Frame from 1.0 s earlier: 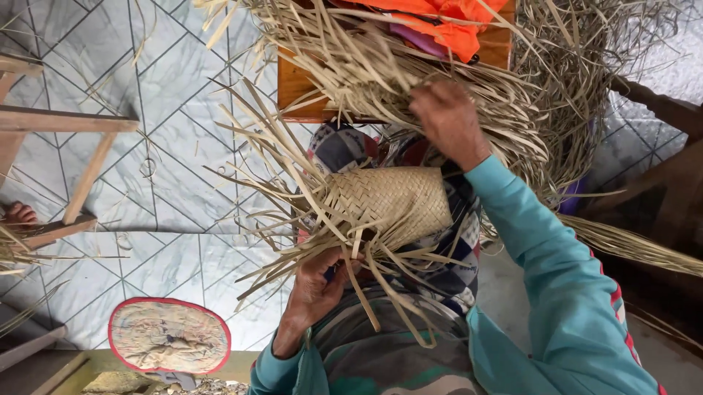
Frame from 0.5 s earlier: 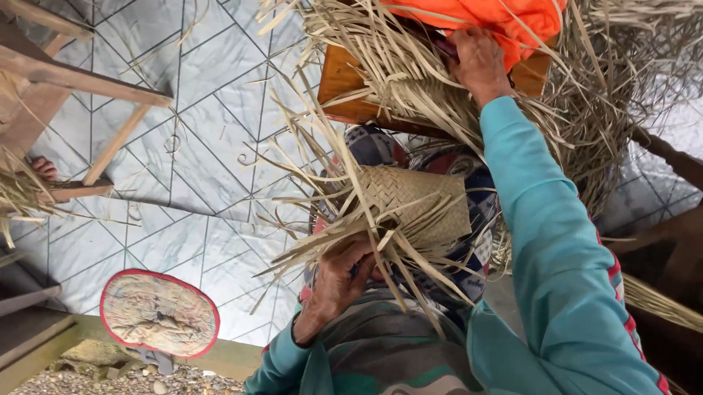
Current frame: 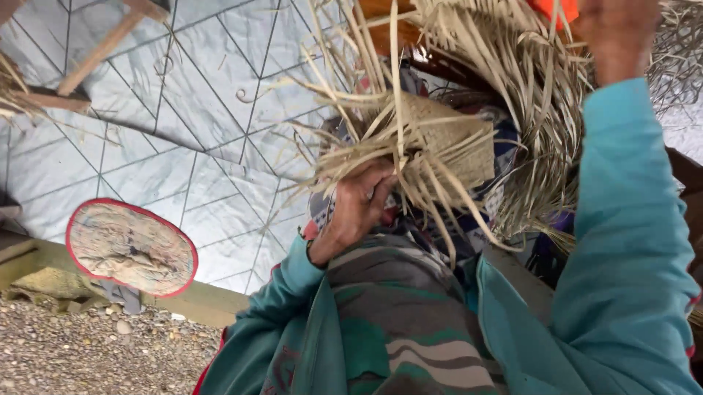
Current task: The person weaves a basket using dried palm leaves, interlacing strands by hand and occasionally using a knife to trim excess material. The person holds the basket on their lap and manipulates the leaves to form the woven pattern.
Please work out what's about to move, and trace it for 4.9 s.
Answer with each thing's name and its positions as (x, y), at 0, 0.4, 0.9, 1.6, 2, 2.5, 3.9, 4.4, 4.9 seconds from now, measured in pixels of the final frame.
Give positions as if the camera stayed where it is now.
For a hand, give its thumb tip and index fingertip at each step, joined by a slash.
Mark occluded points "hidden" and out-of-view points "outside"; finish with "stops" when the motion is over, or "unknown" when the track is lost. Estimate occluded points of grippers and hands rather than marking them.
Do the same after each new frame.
partly woven palm-leaf basket: (428, 143) (404, 170) (397, 184) (384, 168) (384, 179) (377, 180) (390, 196) (396, 185) (391, 205)
knife with purple handle: (509, 31) (524, 133) (533, 211) (370, 229) (372, 251) (419, 215) (408, 208) (425, 233) (447, 265)
left hand: (394, 178)/(400, 167) (380, 197)/(391, 186) (365, 210)/(384, 207) (381, 197)/(388, 203) (383, 208)/(396, 213) (389, 213)/(396, 208) (401, 233)/(406, 237) (391, 212)/(394, 220) (411, 247)/(433, 245)
right hand: (595, 6)/outside (522, 154)/(513, 153) (543, 226)/(547, 214) (361, 224)/(400, 240) (375, 250)/(413, 267) (410, 232)/(440, 230) (412, 221)/(413, 223) (517, 321)/(504, 348) (444, 268)/(442, 235)

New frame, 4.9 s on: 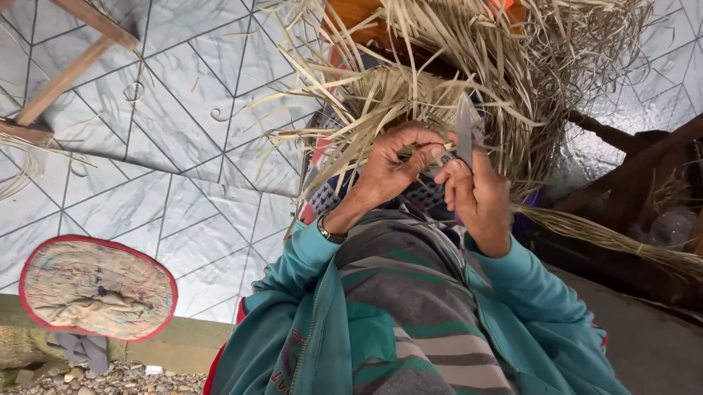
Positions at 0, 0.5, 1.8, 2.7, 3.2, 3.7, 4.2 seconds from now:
partly woven palm-leaf basket: (406, 104) (406, 101) (399, 100) (419, 111) (428, 131) (429, 133) (410, 118)
knife with purple handle: (465, 148) (458, 142) (447, 141) (436, 159) outside outside (472, 144)
left hand: (430, 142)/(448, 135) (449, 138)/(447, 128) (437, 138)/(441, 134) (442, 151)/(435, 171) (439, 156)/(447, 152) (435, 150)/(434, 147) (427, 161)/(430, 157)
right hand: (460, 162)/(453, 135) (451, 154)/(436, 145) (439, 153)/(432, 138) (426, 179)/(443, 133) outside outside/(669, 88) (442, 163)/(455, 185)

